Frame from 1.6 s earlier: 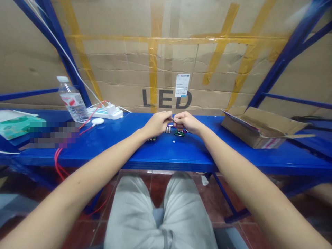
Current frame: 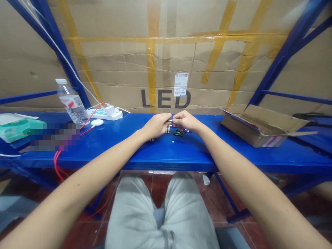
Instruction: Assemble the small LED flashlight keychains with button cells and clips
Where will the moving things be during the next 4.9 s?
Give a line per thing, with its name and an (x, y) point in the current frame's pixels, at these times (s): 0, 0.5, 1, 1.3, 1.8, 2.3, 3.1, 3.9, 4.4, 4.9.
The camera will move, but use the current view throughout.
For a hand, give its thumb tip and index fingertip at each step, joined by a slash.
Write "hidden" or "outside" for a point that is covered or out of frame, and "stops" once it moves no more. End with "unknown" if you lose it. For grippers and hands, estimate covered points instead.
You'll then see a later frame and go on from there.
left hand: (169, 123)/(169, 124) (171, 120)/(171, 123) (170, 120)/(171, 123) (171, 118)/(170, 122) (172, 119)/(172, 116) (170, 121)/(171, 126) (172, 122)/(173, 124) (173, 120)/(173, 120) (171, 121)/(172, 124) (172, 120)/(174, 120)
right hand: (173, 123)/(176, 125) (175, 123)/(178, 123) (174, 121)/(177, 119) (174, 119)/(180, 117) (173, 118)/(177, 122) (173, 120)/(176, 125) (173, 122)/(177, 125) stops

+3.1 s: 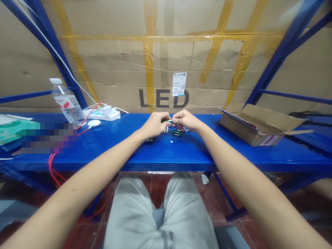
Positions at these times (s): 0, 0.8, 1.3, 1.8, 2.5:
small green LED flashlight: (168, 120) (169, 119) (170, 119) (167, 120) (158, 113)
left hand: (171, 122)/(171, 124) (171, 120)/(171, 120) (170, 121)/(170, 124) (171, 120)/(172, 120) (166, 113)/(167, 112)
right hand: (172, 122)/(176, 125) (171, 120)/(176, 123) (172, 120)/(175, 122) (172, 119)/(177, 123) (177, 131)/(175, 131)

